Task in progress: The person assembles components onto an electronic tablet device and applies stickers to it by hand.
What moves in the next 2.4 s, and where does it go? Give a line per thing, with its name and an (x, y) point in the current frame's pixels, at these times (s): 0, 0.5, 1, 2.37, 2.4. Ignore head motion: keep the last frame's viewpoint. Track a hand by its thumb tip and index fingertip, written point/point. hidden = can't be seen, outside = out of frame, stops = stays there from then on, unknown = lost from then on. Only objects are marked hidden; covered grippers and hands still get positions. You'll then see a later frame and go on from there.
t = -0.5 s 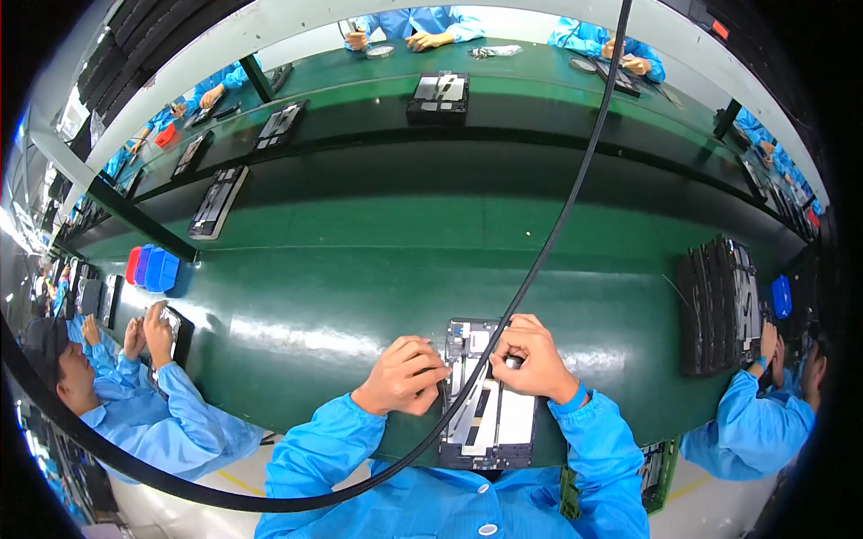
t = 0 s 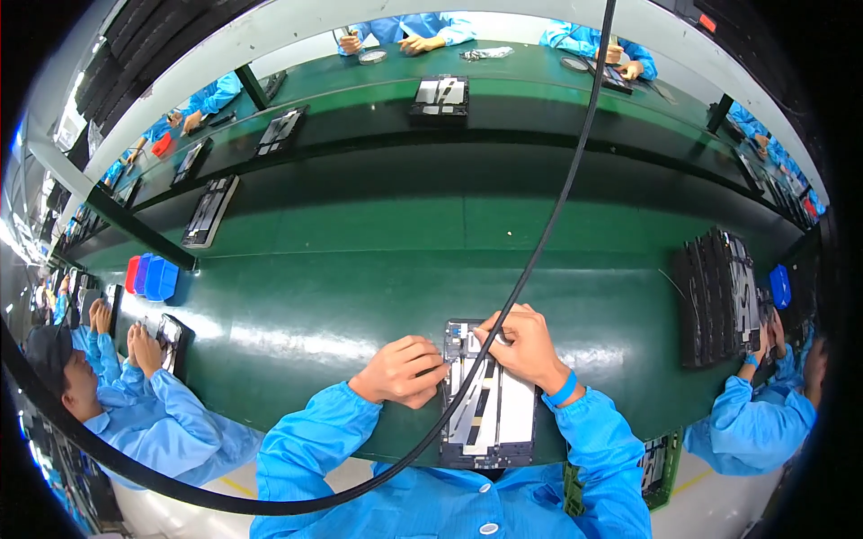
right hand: (478, 335)/(487, 334) (491, 348)/(500, 346) (491, 350)/(498, 347) (499, 374)/(506, 368) (498, 374)/(506, 368)

